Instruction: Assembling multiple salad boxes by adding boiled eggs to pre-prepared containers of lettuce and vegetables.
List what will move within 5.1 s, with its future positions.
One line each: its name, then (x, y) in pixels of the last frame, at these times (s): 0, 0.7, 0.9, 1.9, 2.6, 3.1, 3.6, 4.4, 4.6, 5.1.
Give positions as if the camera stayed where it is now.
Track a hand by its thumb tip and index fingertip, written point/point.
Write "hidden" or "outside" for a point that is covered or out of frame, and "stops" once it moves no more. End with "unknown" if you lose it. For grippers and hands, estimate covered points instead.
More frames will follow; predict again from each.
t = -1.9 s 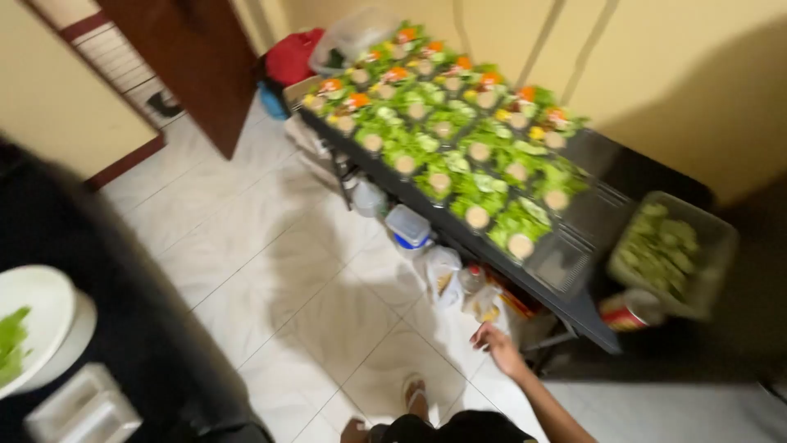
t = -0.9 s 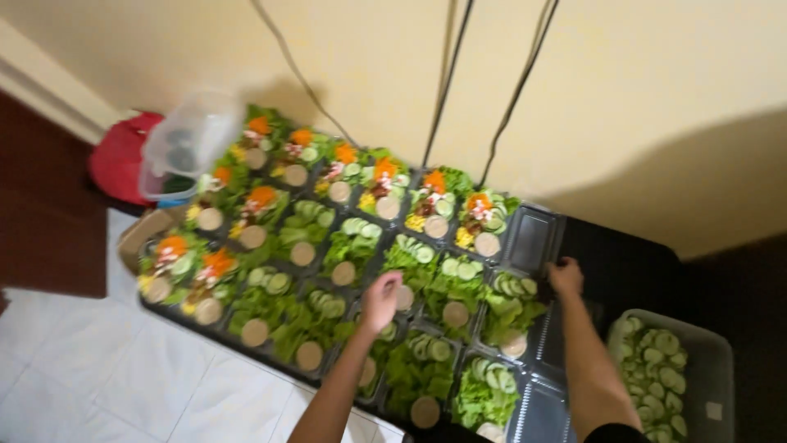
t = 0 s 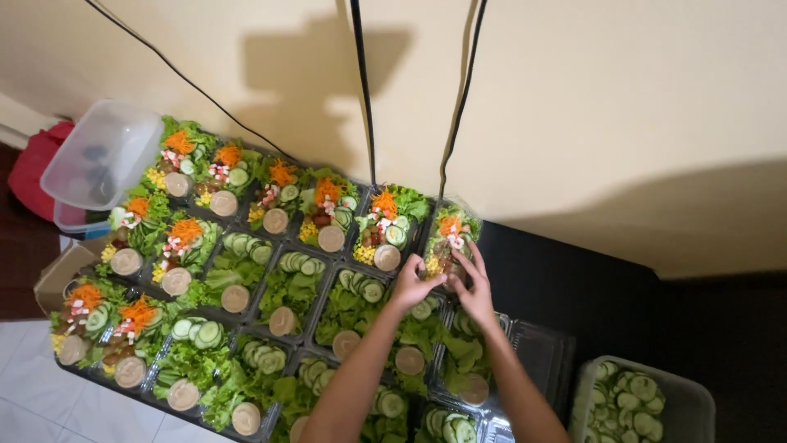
clear plastic salad box with carrot, corn and dressing cup: (449, 245) outside outside hidden hidden hidden hidden hidden hidden hidden
left hand: (444, 278)/(423, 270) outside/(312, 436) outside outside outside outside outside unknown
right hand: (450, 276)/(452, 251) (379, 395)/(355, 356) outside outside outside outside outside outside outside outside

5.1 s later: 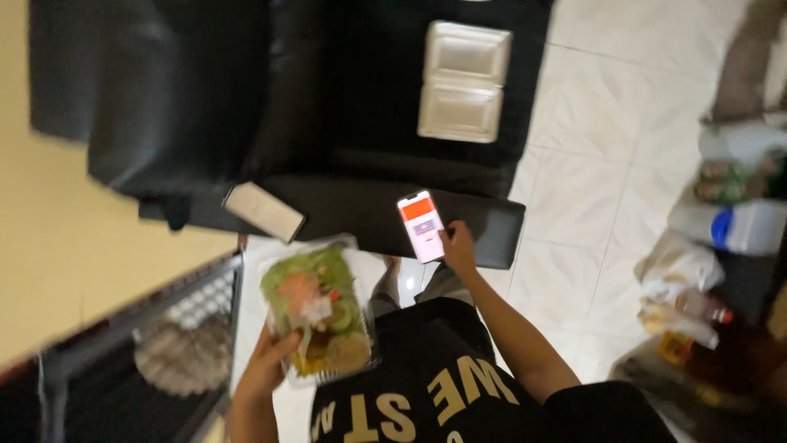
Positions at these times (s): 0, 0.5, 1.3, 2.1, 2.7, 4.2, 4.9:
left hand: (297, 338)/(293, 296) (279, 348)/(279, 326) (301, 337)/(300, 297) (294, 340)/(289, 303) (298, 336)/(296, 300) stops
right hand: (442, 232)/(450, 226) (423, 223)/(427, 200) (443, 225)/(429, 199) (445, 246)/(428, 235) (447, 251)/(434, 240) (440, 227)/(429, 221) (432, 239)/(419, 228)

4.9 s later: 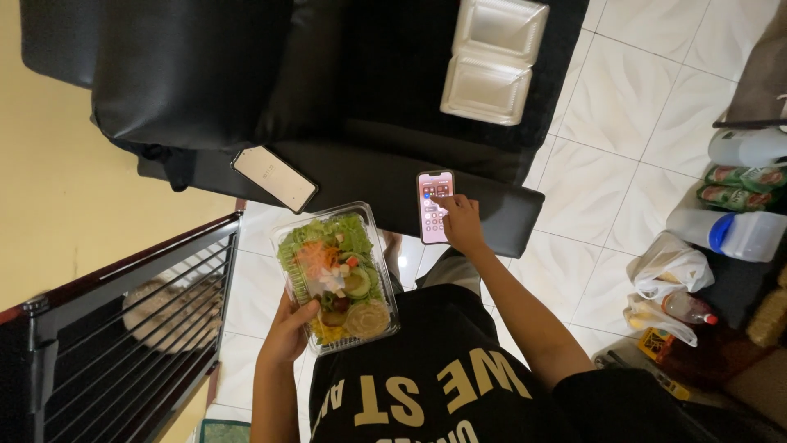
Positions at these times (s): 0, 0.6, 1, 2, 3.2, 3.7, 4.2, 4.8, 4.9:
right hand: (449, 216)/(436, 204) (456, 220)/(444, 213) (465, 231)/(453, 217) (453, 240)/(448, 235) (456, 236)/(449, 233) (457, 197)/(448, 186) (462, 193)/(458, 188) (463, 245)/(457, 244) (462, 247)/(456, 245)

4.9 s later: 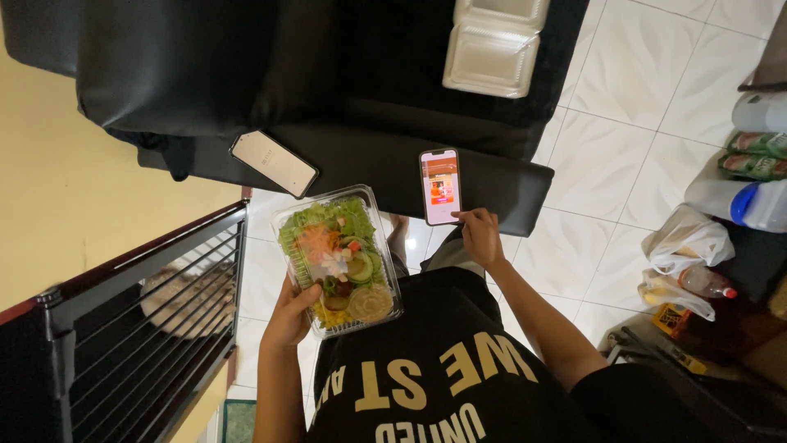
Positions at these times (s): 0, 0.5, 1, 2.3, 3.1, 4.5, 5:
right hand: (464, 226)/(459, 224) (462, 226)/(457, 224) (463, 218)/(460, 214) (464, 218)/(458, 213) (453, 210)/(445, 201) (457, 207)/(452, 202) (452, 203)/(446, 196)

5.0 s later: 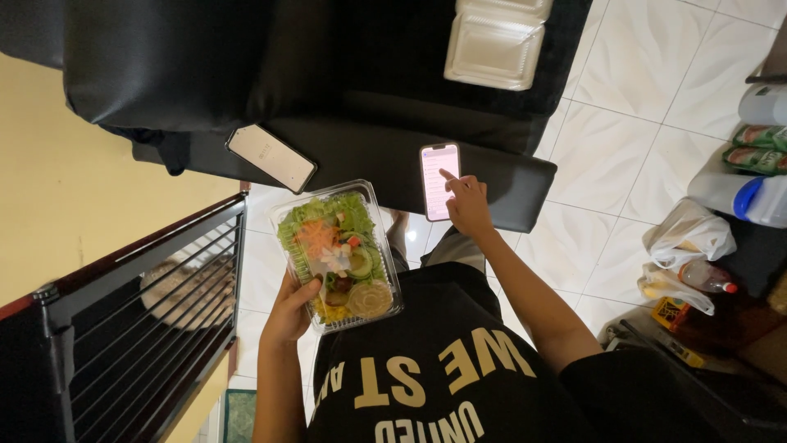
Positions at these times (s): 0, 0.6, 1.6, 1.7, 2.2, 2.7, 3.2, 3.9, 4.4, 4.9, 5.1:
right hand: (453, 199)/(447, 193) (457, 202)/(451, 196) (463, 210)/(463, 195) (459, 207)/(460, 188) (446, 214)/(462, 180) (450, 212)/(461, 180) (466, 207)/(464, 182) (451, 183)/(452, 154) (457, 188)/(450, 171) (464, 190)/(450, 177) (467, 190)/(463, 170)

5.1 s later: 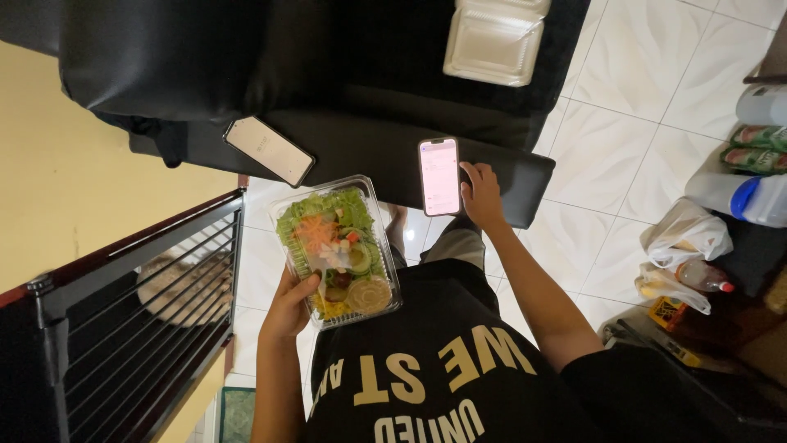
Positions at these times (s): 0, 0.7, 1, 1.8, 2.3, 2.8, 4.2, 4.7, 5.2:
right hand: (466, 185)/(462, 165) (455, 193)/(458, 168) (443, 211)/(458, 172) (439, 183)/(443, 152) (430, 182)/(437, 137) (438, 220)/(444, 160) (441, 213)/(448, 162) stops

